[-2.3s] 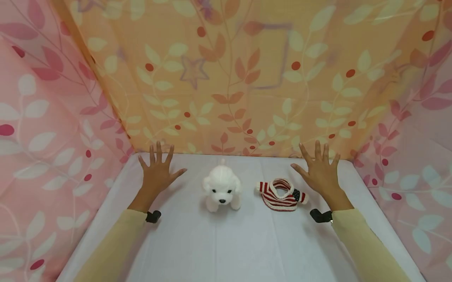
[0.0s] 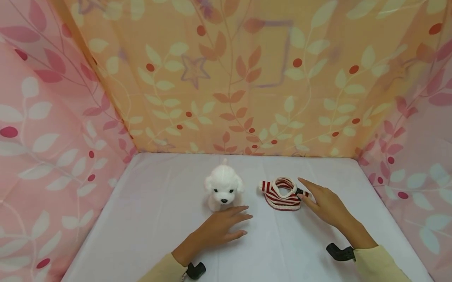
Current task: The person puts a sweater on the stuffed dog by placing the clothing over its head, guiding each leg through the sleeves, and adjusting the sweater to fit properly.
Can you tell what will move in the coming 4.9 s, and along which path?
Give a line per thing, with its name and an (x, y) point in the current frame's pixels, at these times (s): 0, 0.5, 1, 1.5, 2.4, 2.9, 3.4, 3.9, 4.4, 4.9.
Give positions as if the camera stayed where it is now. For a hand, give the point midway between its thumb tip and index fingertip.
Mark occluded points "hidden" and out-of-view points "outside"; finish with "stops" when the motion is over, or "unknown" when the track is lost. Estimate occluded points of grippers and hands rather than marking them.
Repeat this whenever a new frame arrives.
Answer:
red and white striped sweater: (282, 195) (282, 195) (284, 195) (285, 195) (284, 196) (291, 192) (291, 182) (274, 174) (255, 169) (235, 169)
left hand: (248, 227) (263, 211) (274, 199) (273, 188) (273, 189) (281, 186) (280, 176) (262, 166) (242, 162) (221, 160)
right hand: (300, 189) (298, 193) (295, 194) (296, 192) (297, 192) (304, 186) (308, 177) (292, 168) (271, 162) (250, 161)

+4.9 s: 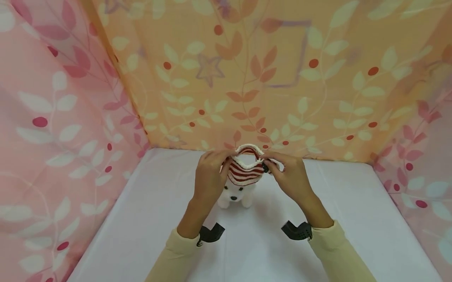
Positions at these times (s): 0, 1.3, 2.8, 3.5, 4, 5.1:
red and white striped sweater: (246, 167) (236, 173) (235, 173) (234, 175) (233, 178) (234, 182)
left hand: (233, 158) (219, 163) (209, 178) (216, 181) (215, 186) (220, 190)
right hand: (262, 160) (251, 159) (255, 179) (252, 179) (255, 188) (248, 193)

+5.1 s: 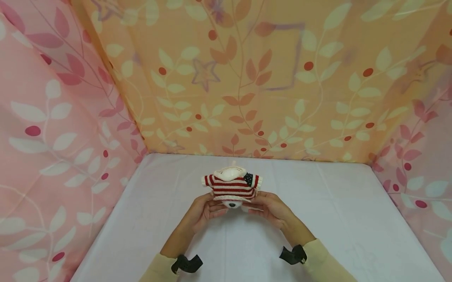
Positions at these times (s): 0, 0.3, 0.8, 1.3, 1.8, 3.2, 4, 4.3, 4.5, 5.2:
white stuffed dog: (233, 202) (233, 202) (233, 202) (233, 202) (233, 202) (232, 189) (229, 195) stops
red and white striped sweater: (232, 186) (233, 188) (232, 196) (232, 196) (232, 196) (234, 204) (234, 211) stops
left hand: (218, 195) (216, 196) (215, 200) (209, 202) (208, 172) (227, 185) (226, 193) (225, 193) stops
right hand: (247, 197) (246, 203) (244, 209) (259, 194) (253, 172) (236, 186) (237, 192) (241, 189) (243, 189) (245, 191)

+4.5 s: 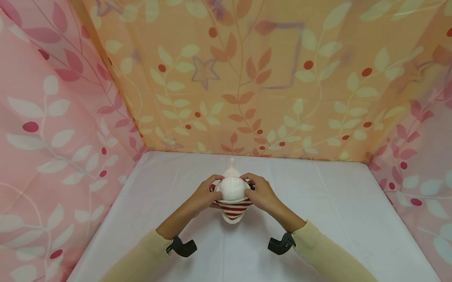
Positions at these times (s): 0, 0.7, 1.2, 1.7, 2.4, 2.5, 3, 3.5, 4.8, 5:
left hand: (223, 190) (221, 190) (223, 189) (218, 183) (227, 207) (229, 208) (234, 214) (227, 224) (221, 195) (223, 195)
right hand: (242, 187) (245, 189) (248, 188) (252, 180) (233, 172) (230, 175) (231, 178) (233, 174) (260, 183) (254, 192)

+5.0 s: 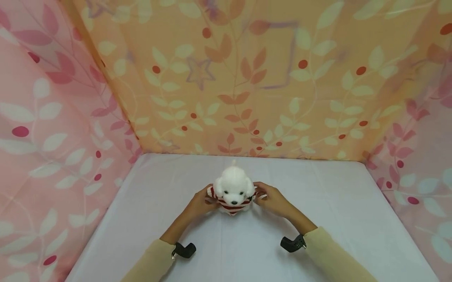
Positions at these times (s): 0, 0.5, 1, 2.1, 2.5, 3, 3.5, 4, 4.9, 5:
white stuffed dog: (234, 189) (233, 189) (233, 185) (247, 207) (246, 205) stops
red and white striped sweater: (233, 208) (232, 207) (232, 198) (248, 192) (248, 189) (247, 188) (239, 187) stops
left hand: (219, 197) (222, 194) (223, 197) (231, 208) (233, 199) (231, 196) (230, 193) (230, 195) (232, 198) (232, 200)
right hand: (251, 193) (242, 196) (242, 191) (260, 207) (260, 206) (265, 191) (239, 196) (237, 195) (238, 191) (239, 191)

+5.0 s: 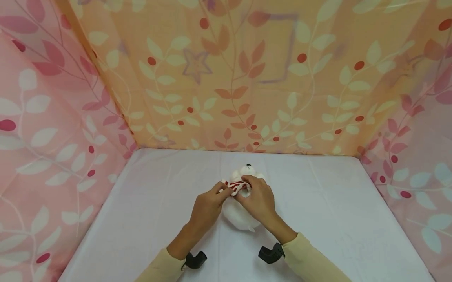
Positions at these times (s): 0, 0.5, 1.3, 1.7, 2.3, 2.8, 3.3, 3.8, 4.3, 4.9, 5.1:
left hand: (230, 196) (236, 202) (234, 195) (235, 194) (240, 198) (220, 187) (222, 188) (227, 187) (230, 187) (229, 190) (224, 191)
right hand: (236, 187) (242, 185) (246, 192) (241, 185) (244, 189) (244, 191) (241, 186) (236, 187) (235, 189) (235, 189) (239, 188)

